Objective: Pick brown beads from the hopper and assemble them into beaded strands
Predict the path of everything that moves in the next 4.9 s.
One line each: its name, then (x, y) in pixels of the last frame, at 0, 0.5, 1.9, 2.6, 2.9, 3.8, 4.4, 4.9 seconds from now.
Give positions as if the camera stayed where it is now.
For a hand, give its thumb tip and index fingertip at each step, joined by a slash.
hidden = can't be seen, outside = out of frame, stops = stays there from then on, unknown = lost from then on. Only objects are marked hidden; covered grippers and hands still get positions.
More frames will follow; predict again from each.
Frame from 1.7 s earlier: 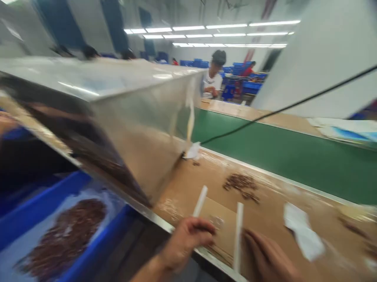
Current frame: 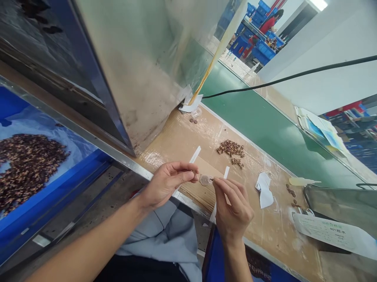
brown bead: (197, 176) (196, 177) (202, 186) (203, 186) (208, 193) (210, 200) (209, 199) (212, 201)
small brown and gold connector bead: (211, 179) (211, 180) (217, 182) (214, 183) (224, 195) (218, 199) (215, 199) (217, 203)
left hand: (197, 174)/(197, 169) (197, 175)/(197, 170) (200, 184)/(201, 182) (202, 186)/(201, 183) (206, 192)/(205, 189) (210, 195)/(207, 197) (211, 196)/(206, 195) (214, 197)/(209, 197)
right hand: (218, 184)/(213, 181) (218, 184)/(213, 181) (223, 185)/(219, 183) (222, 188)/(217, 185) (230, 198)/(229, 197) (223, 199)/(222, 198) (218, 202)/(218, 201) (217, 205)/(221, 206)

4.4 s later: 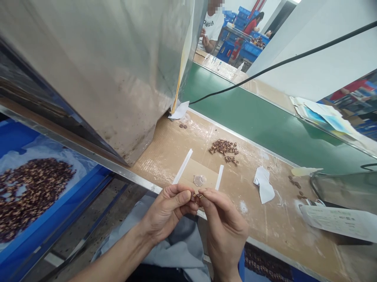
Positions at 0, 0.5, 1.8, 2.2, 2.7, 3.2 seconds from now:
brown bead: (194, 197) (195, 197) (195, 202) (198, 201) (205, 200) (210, 203)
small brown and gold connector bead: (200, 196) (200, 199) (200, 200) (203, 199) (209, 198) (215, 204)
left hand: (193, 193)/(192, 193) (195, 193)/(194, 195) (193, 200)/(185, 223) (196, 200)/(188, 221) (201, 198)/(194, 218) (203, 204)/(205, 213)
right hand: (203, 199)/(202, 197) (203, 201)/(203, 201) (204, 200)/(203, 199) (205, 201)/(206, 202) (213, 198)/(212, 199) (220, 207)/(222, 208)

